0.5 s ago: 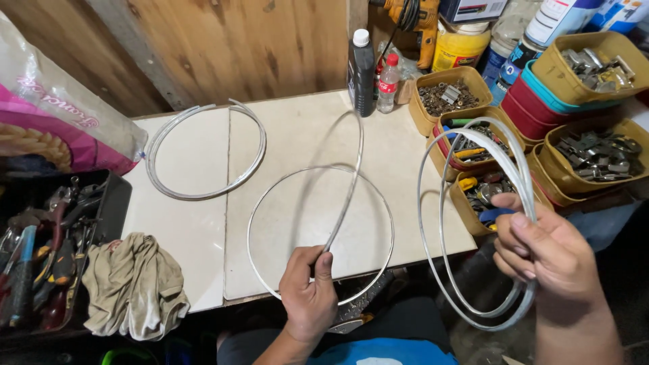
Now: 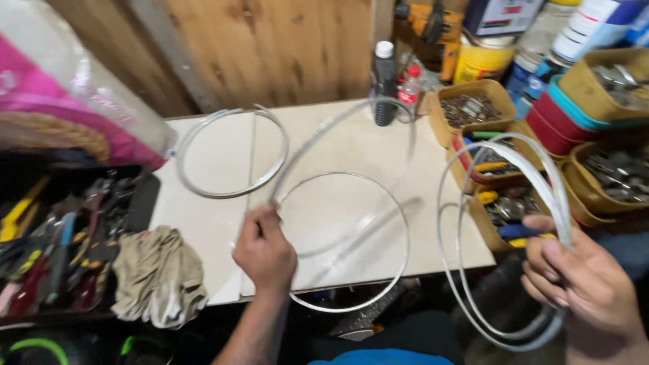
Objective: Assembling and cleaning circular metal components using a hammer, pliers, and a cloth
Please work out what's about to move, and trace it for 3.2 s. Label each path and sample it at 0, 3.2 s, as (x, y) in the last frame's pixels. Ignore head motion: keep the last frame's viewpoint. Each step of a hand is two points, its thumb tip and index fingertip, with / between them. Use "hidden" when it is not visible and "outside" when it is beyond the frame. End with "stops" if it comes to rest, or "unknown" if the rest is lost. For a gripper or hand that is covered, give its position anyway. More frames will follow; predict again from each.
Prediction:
dark open metal ring: (340, 177) (225, 138)
bunch of silver wire rings: (504, 241) (503, 219)
left hand: (265, 208)/(278, 210) (343, 312)/(336, 301)
right hand: (547, 248)/(524, 221) (594, 243)/(563, 215)

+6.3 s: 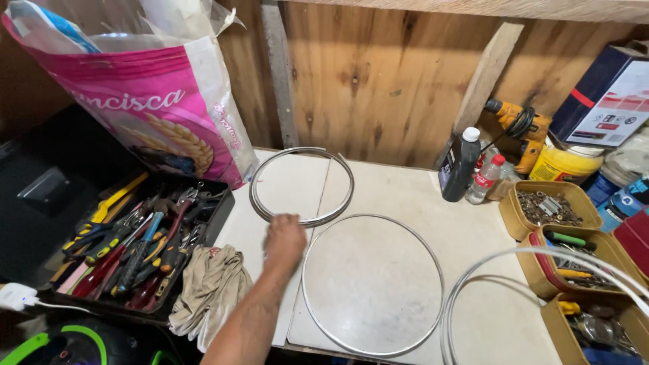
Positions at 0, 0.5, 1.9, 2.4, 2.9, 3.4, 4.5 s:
bunch of silver wire rings: hidden (523, 291) (375, 205) (392, 206) (438, 218) (420, 214) (424, 214)
large thin silver hoop: (372, 285) (372, 285) (388, 302) (387, 321) (385, 326) (386, 320) (393, 325)
left hand: (301, 230)/(298, 222) (383, 298)/(382, 282) (330, 180)/(340, 197) (347, 211)/(351, 210) (390, 223)/(398, 228) (374, 219)/(371, 225) (410, 281)/(410, 274)

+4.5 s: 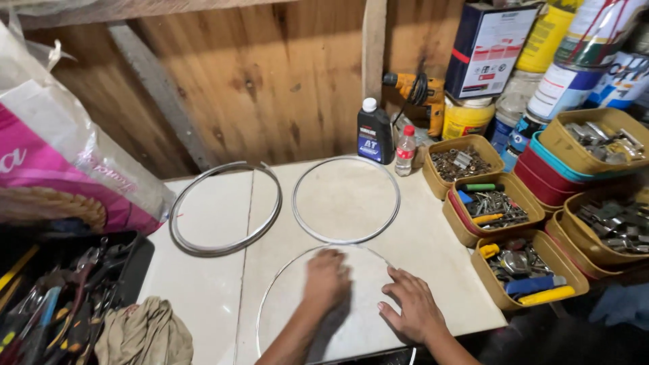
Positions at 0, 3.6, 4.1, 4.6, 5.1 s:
large thin silver hoop: (337, 316) (337, 281) (333, 307) (343, 329) (335, 312)
left hand: (347, 268)/(347, 261) (383, 226)/(384, 220) (382, 250)/(377, 235) outside/(251, 364) (260, 338)/(251, 324)
right hand: (380, 306)/(384, 292) (390, 283)/(393, 278) (385, 303)/(392, 293) (387, 299)/(391, 288) (393, 307)/(395, 298)

